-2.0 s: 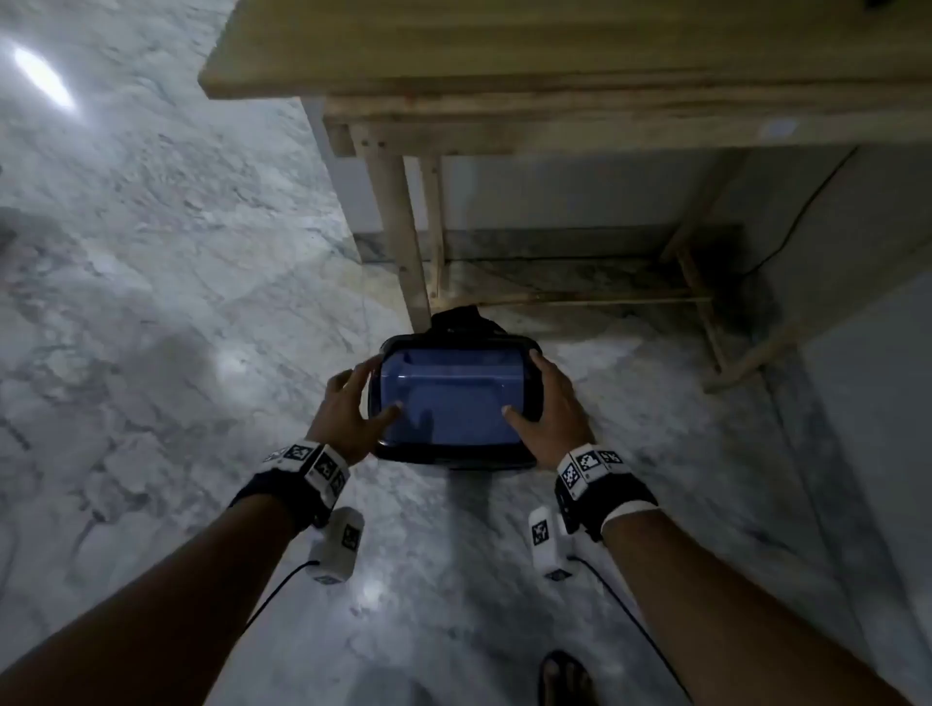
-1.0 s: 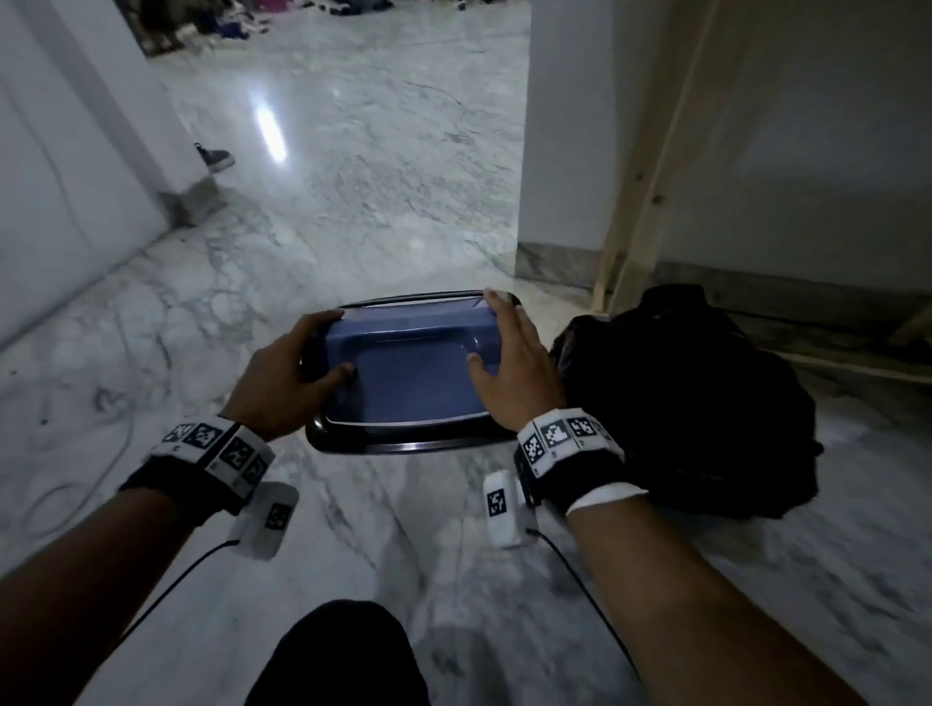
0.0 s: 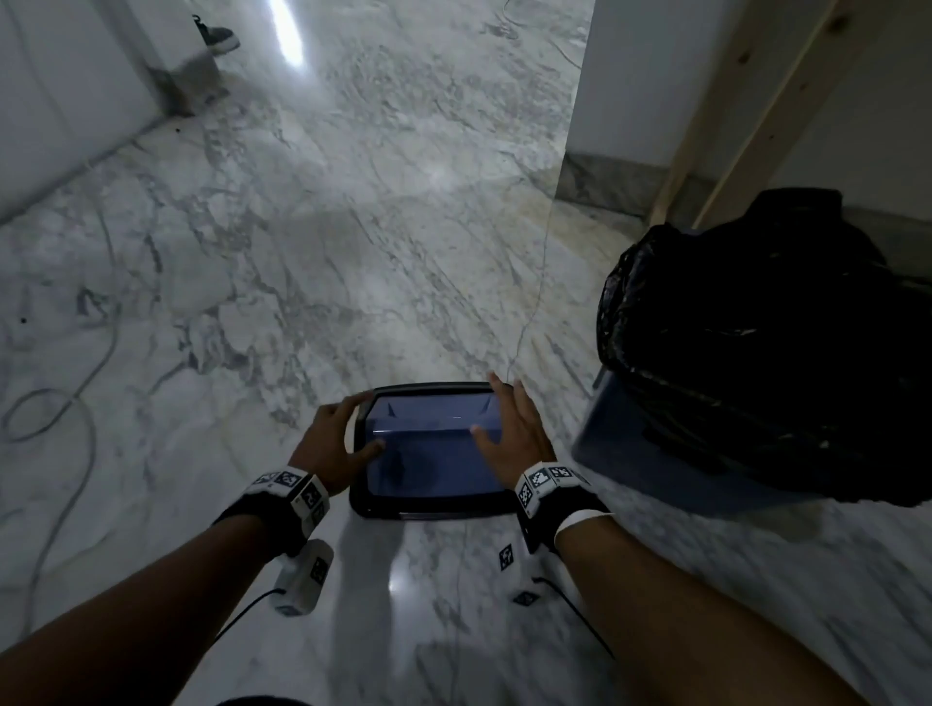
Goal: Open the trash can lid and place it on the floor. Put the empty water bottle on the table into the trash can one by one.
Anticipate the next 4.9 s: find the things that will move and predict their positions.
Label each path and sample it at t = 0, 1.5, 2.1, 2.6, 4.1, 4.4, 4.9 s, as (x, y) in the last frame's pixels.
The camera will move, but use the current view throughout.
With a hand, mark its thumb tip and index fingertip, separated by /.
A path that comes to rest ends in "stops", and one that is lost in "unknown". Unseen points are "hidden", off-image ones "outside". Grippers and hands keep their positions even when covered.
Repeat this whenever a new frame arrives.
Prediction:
blue trash can lid with black rim: (433, 450) (471, 402) stops
clear bottle with red label: hidden hidden outside hidden (690, 422) stops
clear bottle with dark blue cap: hidden hidden outside hidden (783, 373) stops

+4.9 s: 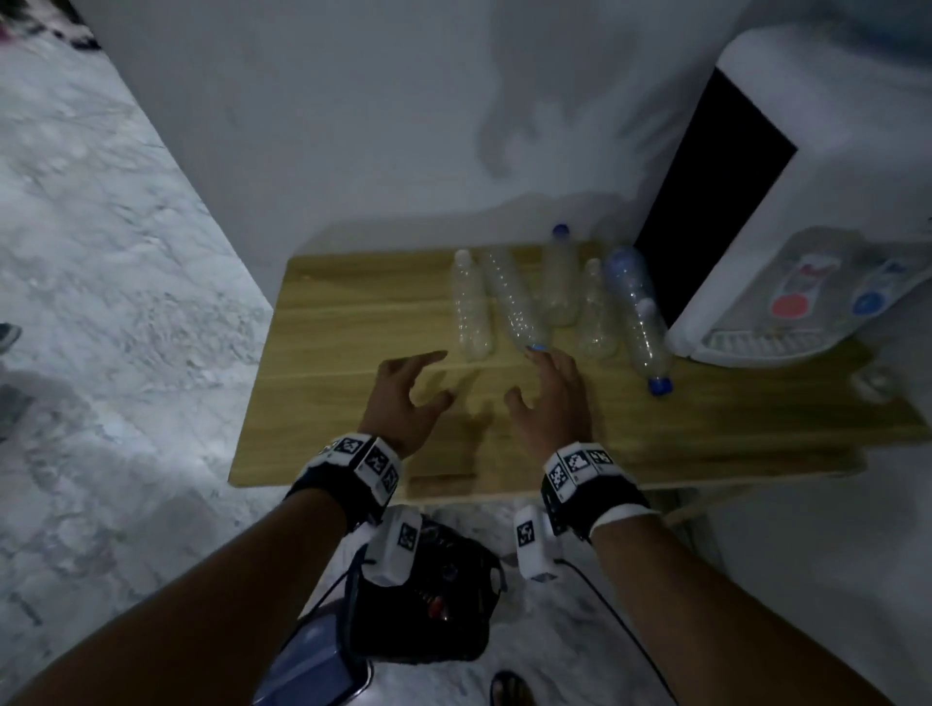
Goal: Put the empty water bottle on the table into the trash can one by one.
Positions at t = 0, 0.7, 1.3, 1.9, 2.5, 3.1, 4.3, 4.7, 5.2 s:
clear bottle with white cap: (470, 306) (461, 307) (357, 503) (372, 657) hidden hidden hidden hidden hidden
clear bottle with light blue cap: (515, 298) (505, 300) (488, 484) (456, 638) (431, 604) stops
clear bottle with dark blue cap: (561, 275) (561, 275) (561, 275) (561, 275) (561, 275) (561, 275) (553, 267) (485, 310) (355, 575)
small clear bottle with white cap: (596, 310) (596, 310) (596, 310) (596, 310) (596, 310) (596, 310) (586, 299) (548, 335) (476, 556)
left hand: (453, 391)/(444, 354) (487, 346)/(475, 307) (351, 616)/(342, 547) (380, 693)/(373, 659) (399, 662)/(388, 636) (383, 613)/(391, 584) (568, 309)/(562, 278) (496, 361)/(492, 319) (331, 679)/(341, 611)
right hand: (514, 391)/(522, 353) (509, 343)/(508, 298) (472, 598)/(477, 531) (434, 688)/(446, 652) (451, 652)/(455, 620) (483, 601)/(487, 557) (578, 341)/(581, 306) (537, 382)/(544, 339) (460, 658)/(460, 592)

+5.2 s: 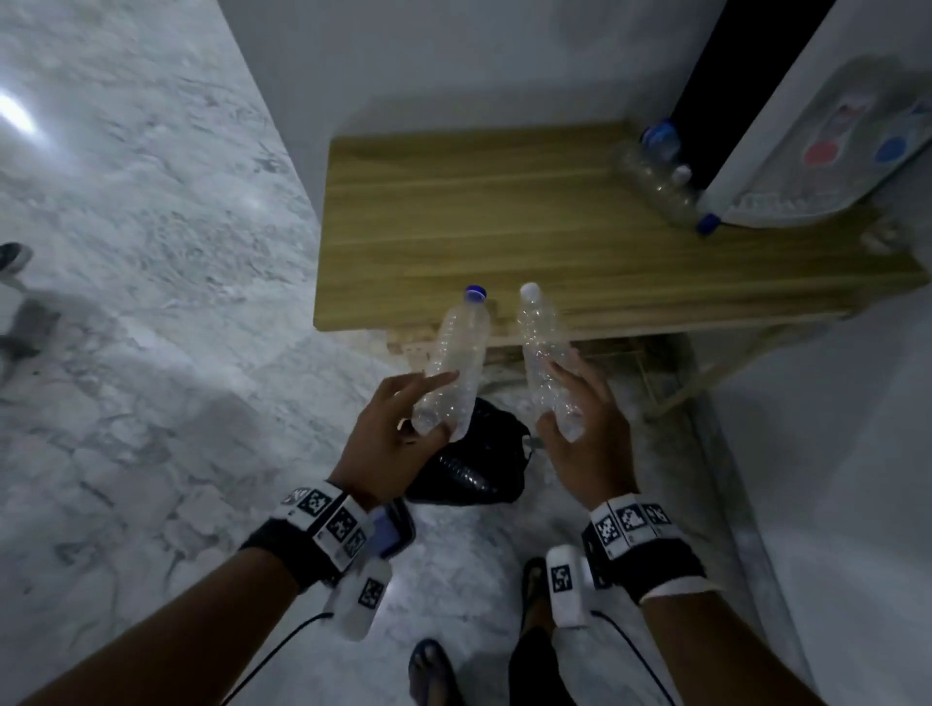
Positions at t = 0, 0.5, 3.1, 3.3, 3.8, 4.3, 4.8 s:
clear bottle with dark blue cap: (456, 362) (438, 481) hidden hidden hidden hidden hidden
small clear bottle with white cap: (548, 360) (493, 480) hidden hidden hidden hidden hidden
clear bottle with wide blue cap: (666, 191) (666, 191) (599, 189) (571, 197) (495, 277) (421, 485) (442, 467)
clear bottle with blue label: (661, 141) hidden (647, 135) (644, 152) (599, 254) (524, 468) (476, 469)
left hand: (451, 426)/(455, 376) (453, 506)/(447, 483) (641, 204)/(639, 188) (604, 214)/(609, 194) (524, 295)/(527, 269) (428, 527)/(435, 501) (460, 490)/(455, 473)
right hand: (548, 415)/(548, 364) (498, 506)/(496, 482) (655, 158)/(646, 143) (638, 178)/(633, 156) (611, 281)/(602, 246) (541, 506)/(521, 470) (482, 481)/(474, 465)

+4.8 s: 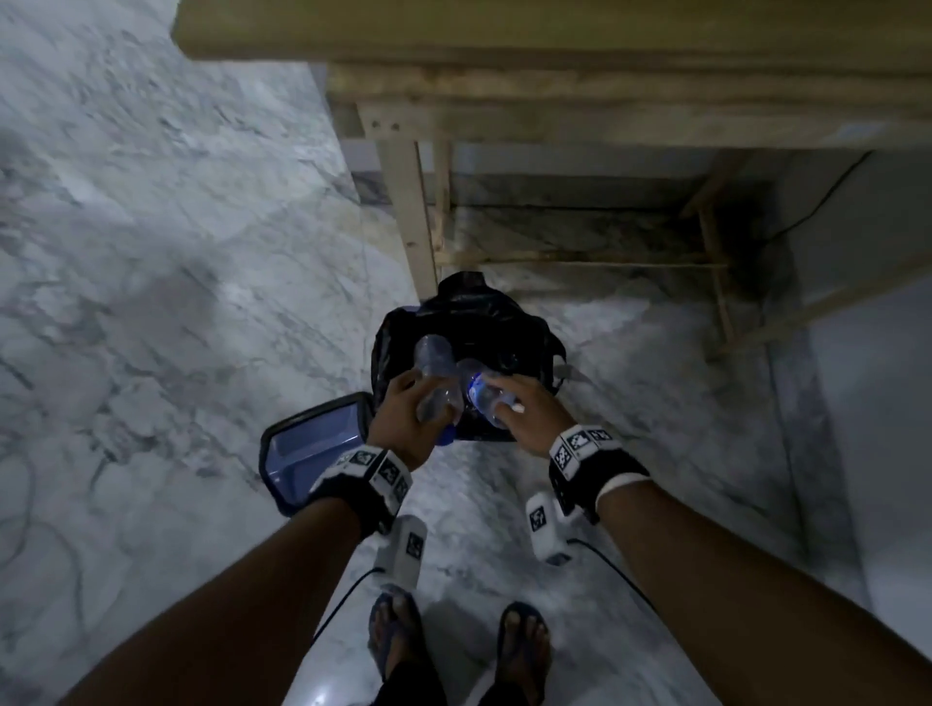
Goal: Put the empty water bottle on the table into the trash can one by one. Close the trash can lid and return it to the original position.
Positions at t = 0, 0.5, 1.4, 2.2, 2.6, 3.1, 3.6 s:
blue trash can lid with black rim: (316, 450) (316, 450) (327, 459) (262, 399) (438, 372) (467, 374) (465, 378)
left hand: (457, 413)/(453, 388) (383, 458)/(375, 434) (296, 471)/(266, 451) (197, 416)/(162, 377) (383, 377)/(369, 330) (420, 368)/(406, 325) (419, 374)/(405, 330)
right hand: (494, 405)/(484, 380) (456, 440)/(449, 409) (349, 447)/(360, 410) (308, 393)/(315, 353) (490, 371)/(510, 329) (517, 369)/(540, 331) (508, 376)/(538, 332)

